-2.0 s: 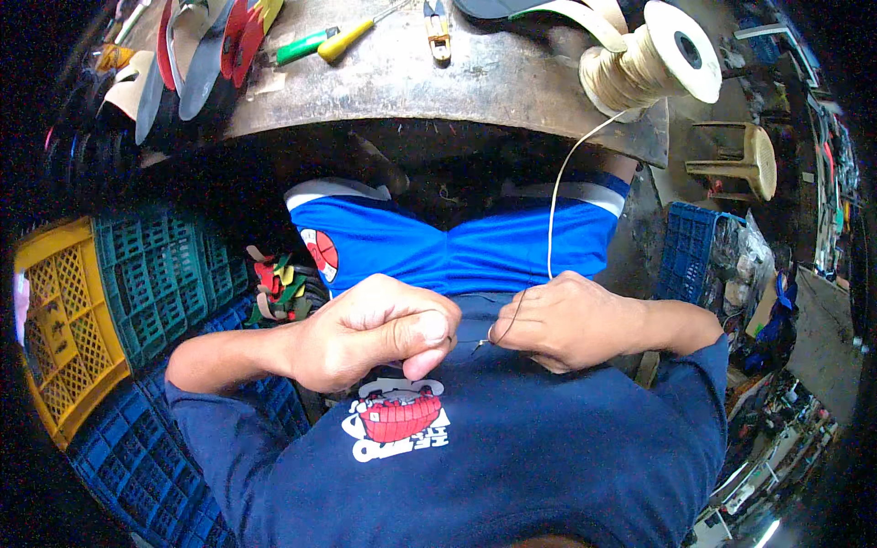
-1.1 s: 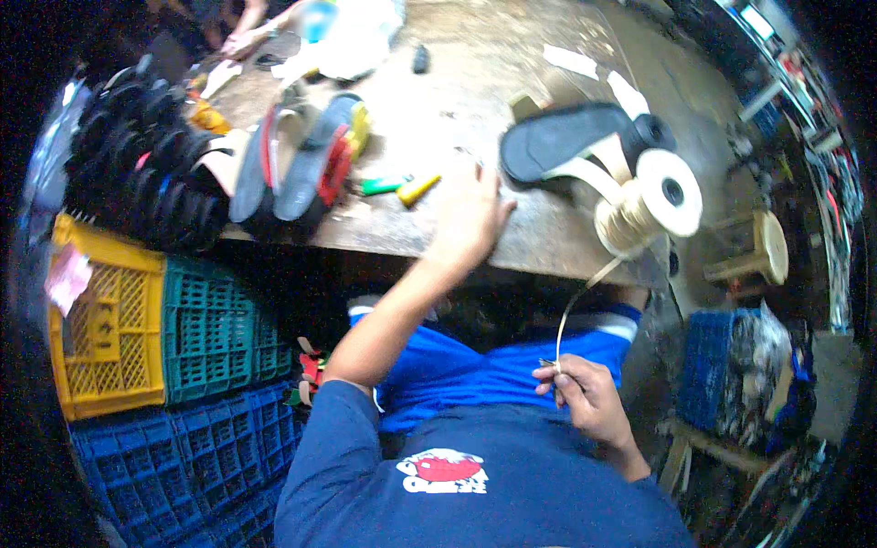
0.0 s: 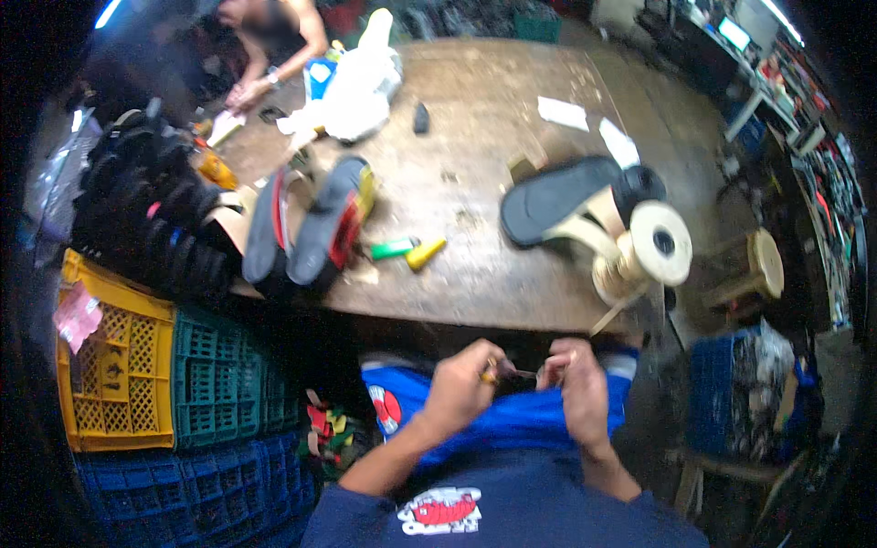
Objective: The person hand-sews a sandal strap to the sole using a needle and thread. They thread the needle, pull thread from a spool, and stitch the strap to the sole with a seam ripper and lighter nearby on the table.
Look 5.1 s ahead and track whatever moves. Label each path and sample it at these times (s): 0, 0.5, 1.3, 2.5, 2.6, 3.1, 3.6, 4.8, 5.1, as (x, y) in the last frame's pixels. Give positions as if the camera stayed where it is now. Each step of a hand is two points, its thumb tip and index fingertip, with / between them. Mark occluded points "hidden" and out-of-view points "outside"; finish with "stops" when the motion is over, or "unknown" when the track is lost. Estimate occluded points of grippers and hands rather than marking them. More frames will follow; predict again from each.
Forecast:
yellow-handled thread snips: (499, 371) (489, 366) (470, 363) (513, 373) (514, 377) (516, 374) (516, 373) (510, 349) (487, 270)
length of cream thread: (537, 373) (515, 376) (521, 372) (542, 354) (538, 357) (530, 363) (537, 368) (551, 360) (536, 361)
left hand: (492, 371)/(500, 362) (499, 367)/(496, 370) (502, 359)/(499, 363) (521, 375)/(514, 362) (525, 379)/(518, 366) (521, 381)/(518, 373) (517, 382)/(514, 375) (515, 351)/(512, 350) (464, 264)/(464, 243)
right hand: (572, 362)/(552, 356) (511, 386)/(522, 341) (529, 373)/(525, 366) (545, 363)/(543, 363) (543, 365)/(541, 365) (534, 371)/(531, 369) (536, 367)/(533, 368) (555, 361)/(547, 369) (539, 364)/(534, 371)

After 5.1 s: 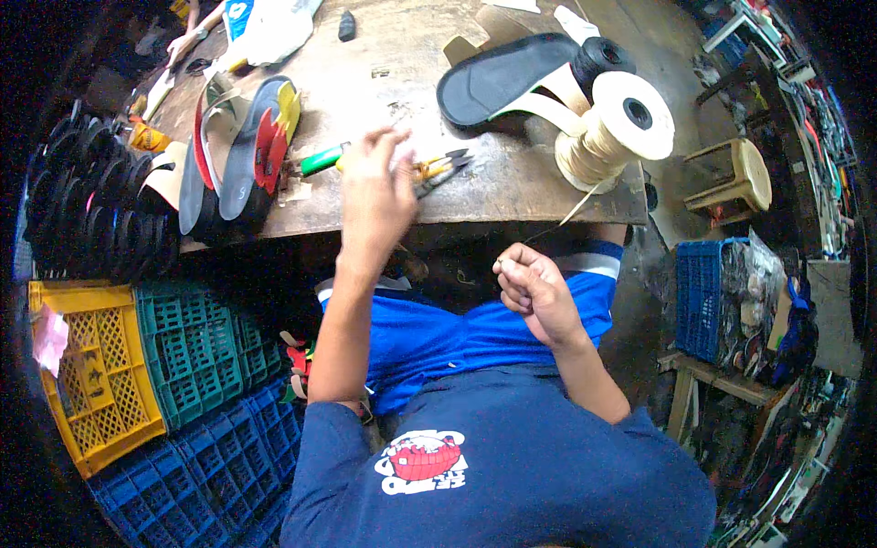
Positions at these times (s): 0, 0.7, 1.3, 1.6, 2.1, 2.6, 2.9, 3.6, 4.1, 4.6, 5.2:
yellow-handled thread snips: (438, 167) (437, 147) stops
green lighter: (322, 160) (302, 183) (476, 256) (480, 254) stops
yellow-handled awl: (343, 163) (357, 121) (337, 75) (310, 74) stops
length of cream thread: (500, 260) (491, 250) (507, 250) (506, 244) (492, 240) stops
left hand: (402, 159)/(400, 136) (311, 190)/(299, 175) (477, 260)/(477, 274) (480, 258)/(478, 273) (477, 263)/(482, 260) (482, 255)/(483, 246) (486, 258)/(488, 246) (485, 258)/(485, 249) (487, 253)/(488, 242) (484, 252)/(489, 241) (479, 262)/(475, 262)
right hand: (504, 264)/(499, 272) (497, 253)/(488, 247) (499, 251)/(496, 242) (498, 258)/(495, 240) (489, 249)/(490, 239) (489, 246)/(490, 236) (489, 247)/(484, 236) (489, 249)/(485, 237) (490, 240)/(491, 233) (491, 240)/(490, 235) (493, 251)/(491, 236)

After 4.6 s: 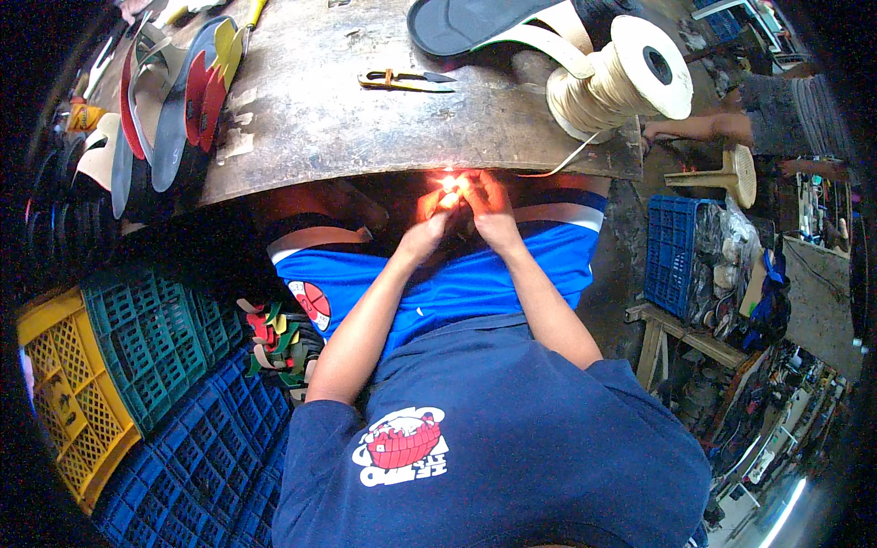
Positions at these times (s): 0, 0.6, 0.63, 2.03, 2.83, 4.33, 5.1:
yellow-handled thread snips: (404, 81) (404, 81) (404, 81) (404, 81) (404, 81) (589, 284) (473, 172)
green lighter: (449, 195) (444, 193) (442, 191) (287, 21) stops
length of cream thread: (462, 182) (458, 182) (457, 184) (466, 215) (452, 283) (560, 310) (533, 286)
left hand: (454, 199)/(458, 186) (447, 210)/(442, 209) (446, 210)/(441, 212) (462, 228)/(454, 225) (328, 288)/(321, 307) (572, 286)/(573, 275) (517, 178)/(513, 168)
right hand: (461, 186)/(459, 180) (463, 198)/(460, 181) (466, 203)/(462, 181) (483, 246)/(466, 237) (608, 252)/(593, 255) (627, 299)/(601, 299) (623, 305)/(601, 306)

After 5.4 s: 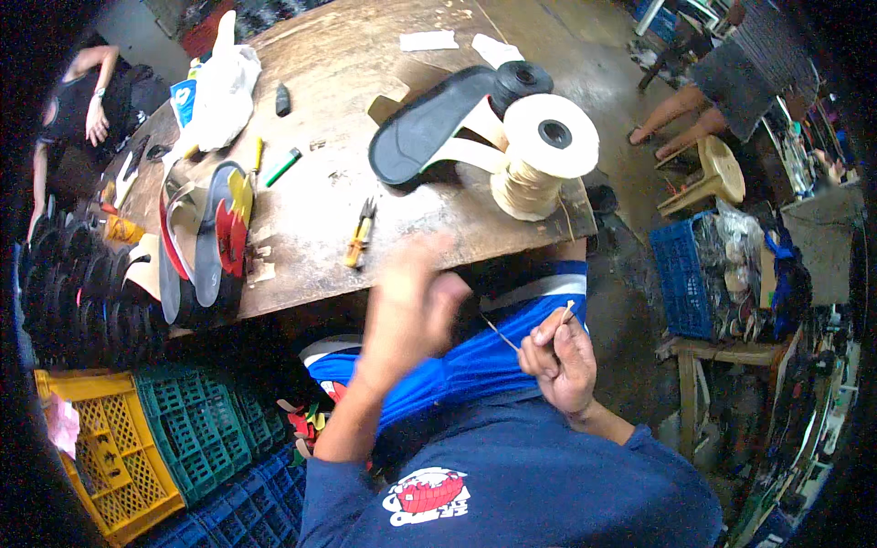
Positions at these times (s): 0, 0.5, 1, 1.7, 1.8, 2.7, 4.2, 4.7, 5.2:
yellow-handled awl: (256, 155) (256, 155) (256, 155) (256, 155) (256, 155) (256, 155) (360, 360) (395, 312) hidden
large spool of cream thread: (541, 155) (547, 158) (542, 114) stops
black sandal sole with loose straps: (432, 125) (432, 125) (432, 125) (405, 176) (407, 195) (414, 215) (460, 235) (482, 223) (479, 231)
length of cream thread: (504, 337) (337, 375) (362, 376) (303, 270) (284, 259) (372, 415) stops
left hand: (445, 284)/(437, 249) (316, 378)/(327, 385) (339, 378)/(350, 381) (276, 239)/(293, 232) (261, 274)/(279, 266) (336, 418)/(323, 408) (347, 353)/(356, 337) (395, 311)/(391, 277) (399, 290)/(405, 256)
right hand: (570, 325)/(541, 338) (512, 218)/(565, 184) (544, 169)/(562, 144) (440, 255)/(452, 244) (469, 255)/(486, 248) (493, 332)/(478, 300) (456, 287)/(421, 255) (470, 204)/(471, 220) (472, 215)/(474, 232)

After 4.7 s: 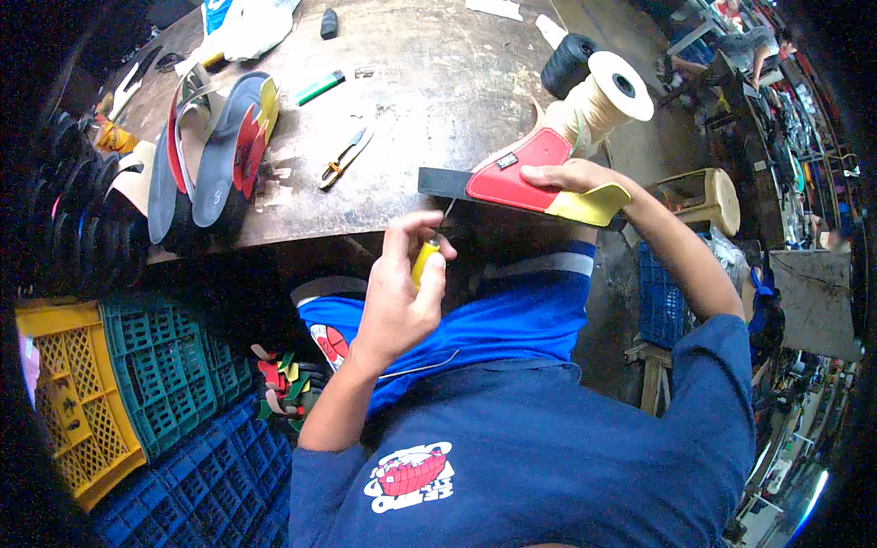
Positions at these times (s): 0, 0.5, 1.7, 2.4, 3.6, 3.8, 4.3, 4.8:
yellow-handled awl: (426, 260) hidden hidden (431, 260) (428, 248) (427, 247) (426, 287) (435, 276)
black sandal sole with loose straps: (521, 189) (520, 196) (499, 205) (501, 222) (515, 224) (510, 224) (509, 222) (517, 213)
left hand: (432, 258)/(435, 221) (443, 236)/(456, 202) (437, 269)/(452, 226) (424, 273)/(423, 219) (426, 232)/(430, 223) (428, 243)/(400, 213) (429, 292)/(416, 254) (442, 271)/(425, 240)
right hand: (520, 167)/(509, 185) (524, 178)/(512, 195) (523, 229)/(484, 207) (492, 265)/(465, 237) (476, 265)/(457, 236) (474, 261)/(455, 231) (494, 265)/(467, 242) (497, 252)/(475, 229)

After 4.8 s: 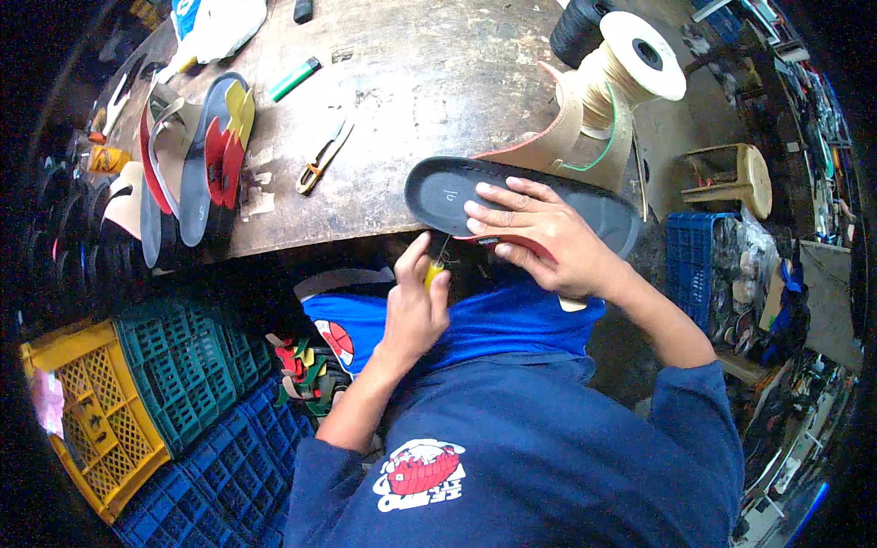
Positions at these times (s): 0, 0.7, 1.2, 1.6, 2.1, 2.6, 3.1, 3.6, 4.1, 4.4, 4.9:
yellow-handled awl: (434, 274) (443, 254) (432, 279) (434, 291) (428, 295) (423, 298) (427, 282) (432, 263) (437, 243) stops
black sandal sole with loose straps: (521, 208) (521, 214) (521, 223) (526, 225) (528, 219) (526, 225) (535, 220) (537, 228) (526, 195) (518, 201) (518, 201)
length of cream thread: (354, 345) (354, 345) (354, 345) (354, 345) (354, 345) (354, 345) (354, 345) (354, 345) (354, 345) (398, 340) (413, 345)
left hand: (442, 267)/(423, 234) (447, 253)/(405, 214) (437, 287)/(440, 268) (436, 286)/(419, 255) (428, 236)/(426, 219) (412, 294)/(414, 259) (446, 267)/(443, 244) (436, 233)/(440, 225) (369, 329)/(362, 312) (394, 353)/(383, 348) (396, 334)/(393, 329)
right hand: (498, 253)/(473, 227) (494, 258)/(470, 229) (505, 276)/(475, 251) (489, 275)/(465, 247) (483, 264)/(464, 237) (492, 276)/(467, 252) (496, 271)/(471, 245) (498, 270)/(478, 241) (500, 247)/(475, 196) (545, 367)/(523, 242) (447, 338)/(441, 321)

